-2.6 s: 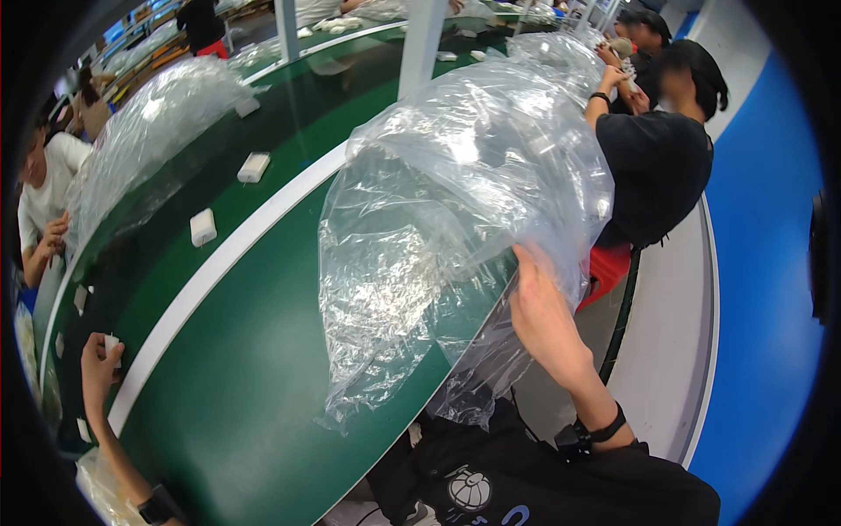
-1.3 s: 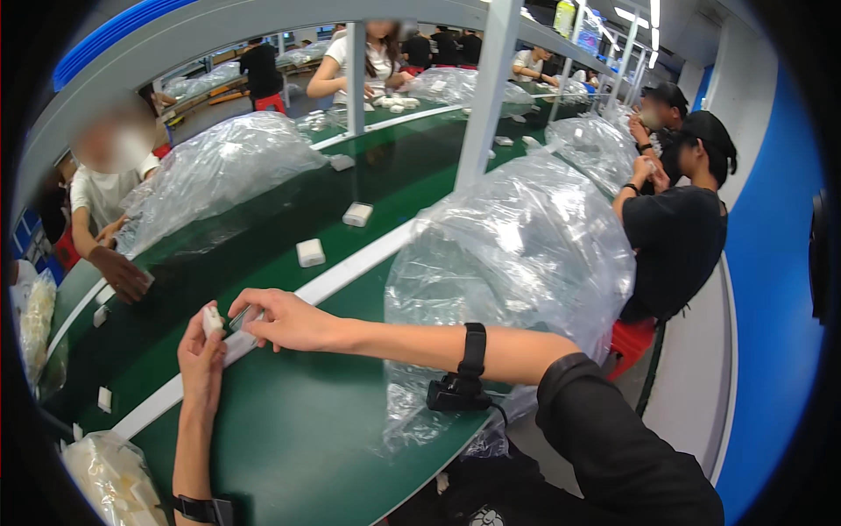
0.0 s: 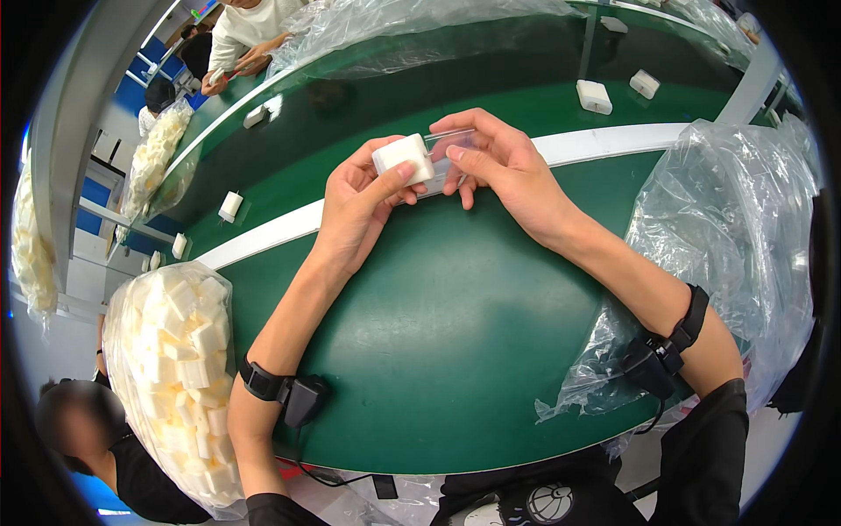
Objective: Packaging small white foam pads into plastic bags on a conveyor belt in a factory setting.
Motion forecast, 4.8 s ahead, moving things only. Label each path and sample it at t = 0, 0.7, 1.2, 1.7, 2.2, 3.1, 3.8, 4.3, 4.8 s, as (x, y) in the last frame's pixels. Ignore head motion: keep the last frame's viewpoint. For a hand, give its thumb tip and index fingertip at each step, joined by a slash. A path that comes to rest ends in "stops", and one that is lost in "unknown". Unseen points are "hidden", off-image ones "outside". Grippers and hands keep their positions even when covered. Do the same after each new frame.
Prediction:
white foam pad with plastic base: (402, 160) (402, 178) (406, 176) (428, 164) (431, 168) (440, 161) (434, 157) (442, 169) (446, 179)
clear plastic cover: (449, 158) (438, 164) (441, 165) (446, 158) (448, 162) (450, 158) (443, 155) (449, 167) (452, 177)
left hand: (410, 166)/(411, 145) (409, 160)/(416, 160) (410, 159)/(416, 161) (420, 172)/(412, 174) (413, 165)/(414, 155) (421, 171)/(422, 153) (418, 174)/(411, 141) (414, 172)/(414, 159) (417, 184)/(419, 174)
right hand: (452, 151)/(436, 134) (442, 168)/(431, 144) (441, 164)/(427, 147) (443, 162)/(431, 143) (441, 169)/(430, 151) (440, 163)/(431, 141) (441, 174)/(436, 127) (442, 170)/(438, 154) (442, 175)/(439, 165)

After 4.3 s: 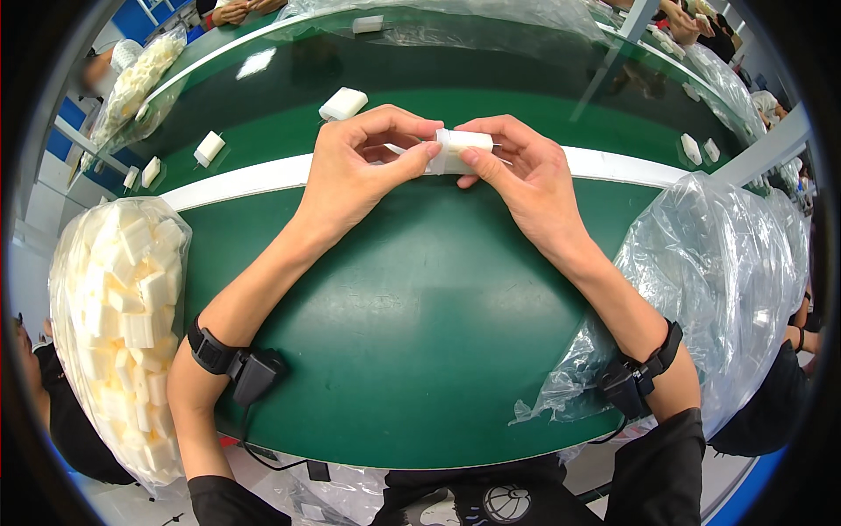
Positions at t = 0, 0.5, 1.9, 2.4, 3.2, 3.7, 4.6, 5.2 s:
white foam pad with plastic base: (461, 150) (464, 160) (464, 155) (472, 169) (450, 167) (462, 155) (460, 153) (471, 173)
clear plastic cover: (469, 150) (471, 160) (471, 155) (478, 169) (452, 161) (465, 148) (462, 146) (471, 168)
left hand: (432, 146)/(433, 132) (433, 159)/(436, 149) (435, 154)/(442, 142) (439, 169)/(440, 166) (444, 204)/(440, 137) (449, 194)/(451, 112) (449, 189)/(454, 115) (453, 215)/(453, 146)
right hand: (464, 151)/(459, 135) (463, 157)/(458, 145) (472, 156)/(462, 135) (473, 163)/(463, 148) (462, 200)/(458, 132) (466, 189)/(473, 121) (474, 191)/(472, 108) (467, 207)/(465, 140)

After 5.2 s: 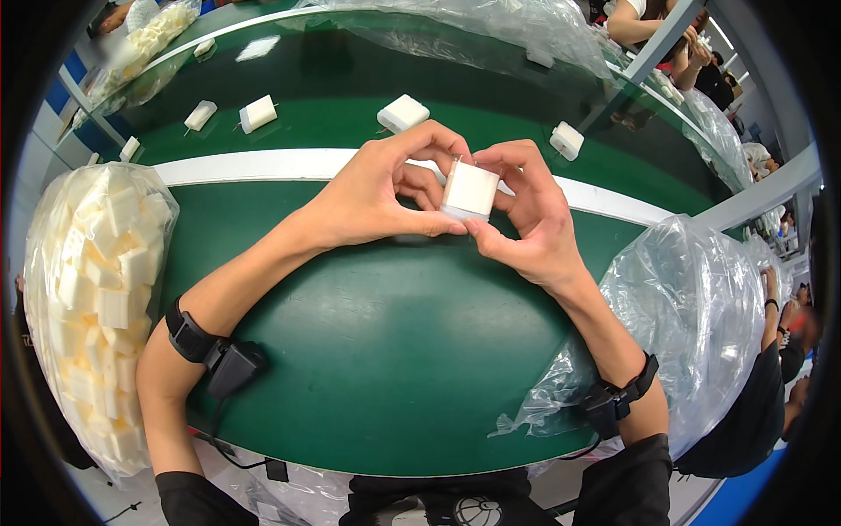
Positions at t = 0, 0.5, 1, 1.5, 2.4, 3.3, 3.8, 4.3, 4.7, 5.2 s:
white foam pad with plastic base: (469, 191) (473, 178) (685, 189) stops
clear plastic cover: (470, 185) (476, 172) (685, 188) stops
white foam pad with plastic base: (258, 114) (258, 114) (258, 114) (311, 99) (430, 121) (459, 149) (446, 157) (442, 176) (449, 154) (479, 161)
clear plastic cover: hidden hidden hidden hidden hidden (493, 163) (482, 164) (469, 170) (480, 163) (478, 162)
left hand: (455, 230)/(464, 163) (457, 213)/(468, 146) (377, 109)/(388, 95) (293, 108)/(302, 78) (417, 154)/(417, 101) (452, 161)/(452, 138) (446, 161)/(440, 144) (443, 165)/(437, 162) (443, 146)/(438, 143) (448, 174)/(443, 157)
right hand: (469, 223)/(477, 159) (474, 211)/(486, 145) (521, 177)/(553, 138) (641, 429)/(660, 406) (594, 406)/(611, 369) (493, 164)/(485, 126) (489, 167)/(478, 148) (477, 173)/(468, 152) (487, 163)/(474, 143) (478, 174)/(473, 145)

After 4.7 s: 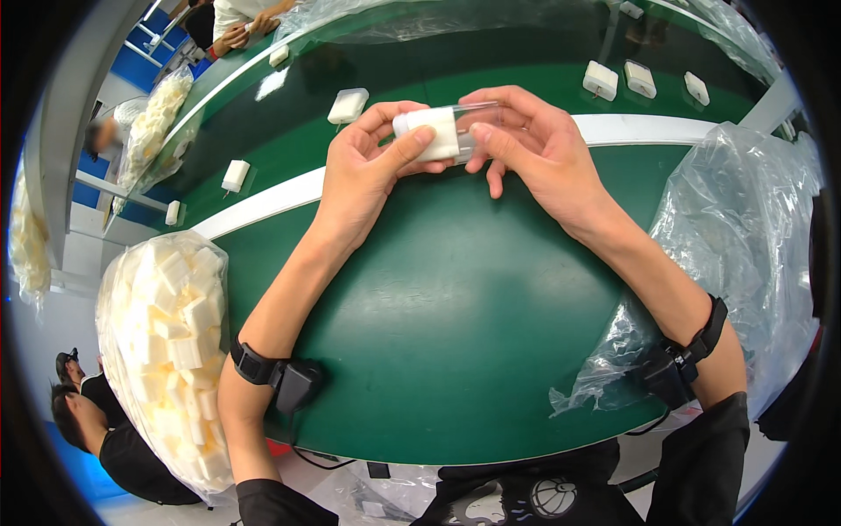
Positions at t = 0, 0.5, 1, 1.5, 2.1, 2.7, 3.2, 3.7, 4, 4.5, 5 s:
white foam pad with plastic base: (427, 134) (466, 129) (467, 124) (472, 138) (484, 145) (468, 139) (473, 147) (486, 152) (496, 165) (485, 168) (486, 154)
clear plastic cover: (473, 129) (485, 126) (482, 124) (487, 137) (498, 143) (478, 138) (482, 145) (496, 149) (500, 159) (488, 163) (490, 147)
left hand: (428, 126)/(430, 123) (447, 150)/(440, 134) (443, 154)/(435, 106) (437, 144)/(439, 126) (440, 154)/(447, 145) (440, 143)/(439, 112) (440, 149)/(447, 137) (439, 156)/(445, 152) (468, 211)/(474, 141) (460, 210)/(455, 138) (458, 197)/(449, 113)
right hand: (475, 127)/(463, 110) (473, 141)/(461, 113) (471, 148)/(459, 93) (475, 143)/(466, 121) (472, 151)/(466, 134) (475, 149)/(466, 113) (476, 144)/(469, 125) (475, 154)/(459, 135) (478, 151)/(489, 96) (475, 202)/(465, 137) (474, 197)/(466, 115)

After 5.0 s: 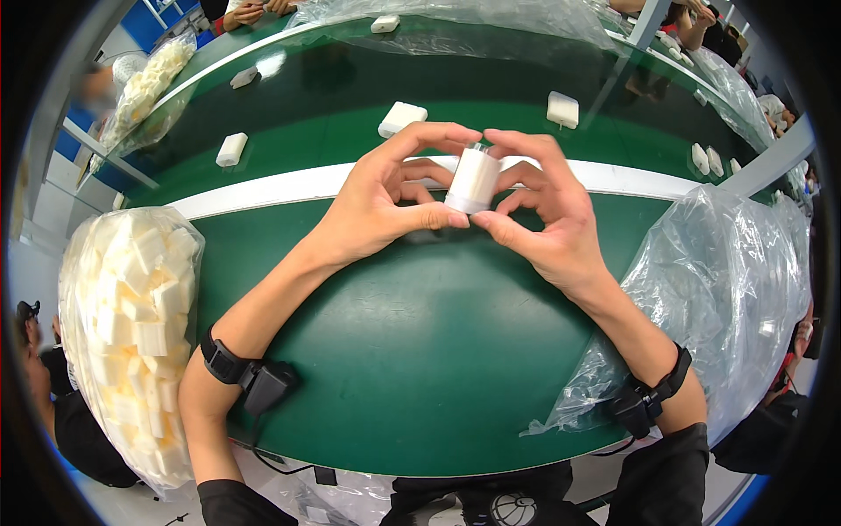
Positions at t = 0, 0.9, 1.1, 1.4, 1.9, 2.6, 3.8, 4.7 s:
white foam pad with plastic base: (473, 180) (474, 191) (473, 188) (708, 160) stops
clear plastic cover: (476, 174) (475, 185) (474, 183) (708, 158) stops
white foam pad with plastic base: (231, 149) (231, 149) (231, 149) (231, 149) (305, 104) (391, 99) (490, 169) (478, 187)
left hand: (463, 220)/(466, 139) (470, 229)/(463, 185) (458, 228)/(445, 199) (439, 173)/(430, 109) (281, 126)/(279, 105) (379, 114)/(376, 88) (467, 171)/(465, 148) (463, 176)/(456, 172)
right hand: (479, 223)/(486, 145) (484, 224)/(484, 163) (486, 219)/(485, 160) (541, 154)/(584, 106) (674, 403)/(684, 394) (669, 401)/(699, 367) (517, 175)/(497, 143) (503, 184)/(487, 155)

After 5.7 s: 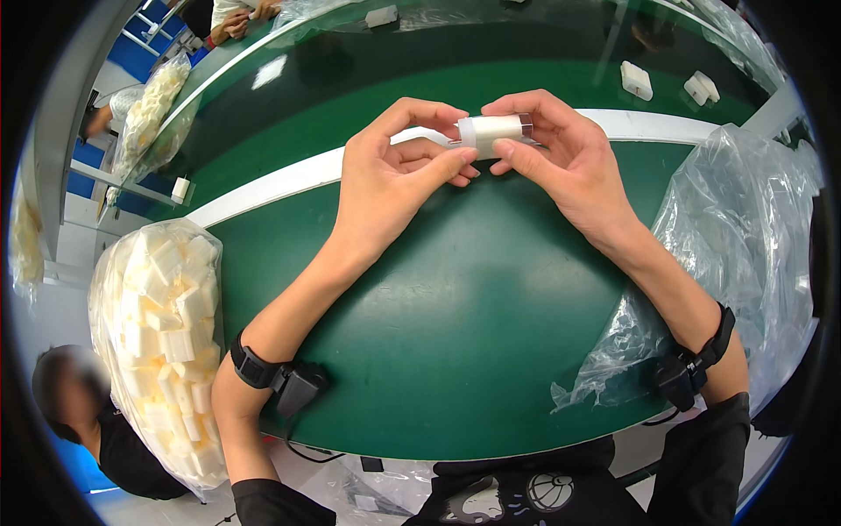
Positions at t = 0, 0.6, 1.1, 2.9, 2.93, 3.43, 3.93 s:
white foam pad with plastic base: (490, 135) (490, 153) (484, 143) (491, 163) (491, 162) (492, 167) (483, 169)
clear plastic cover: (503, 134) (501, 153) (494, 145) (498, 162) (497, 161) (497, 162) (483, 163)
left hand: (467, 148)/(460, 127) (465, 160)/(464, 145) (464, 163)/(458, 127) (461, 161)/(456, 155) (461, 161)/(457, 155) (480, 195)/(475, 138) (479, 207)/(467, 137)
right hand: (501, 143)/(487, 116) (497, 159)/(487, 142) (492, 169)/(480, 127) (496, 155)/(491, 144) (496, 154)/(490, 143) (499, 152)/(501, 113) (496, 200)/(481, 134)

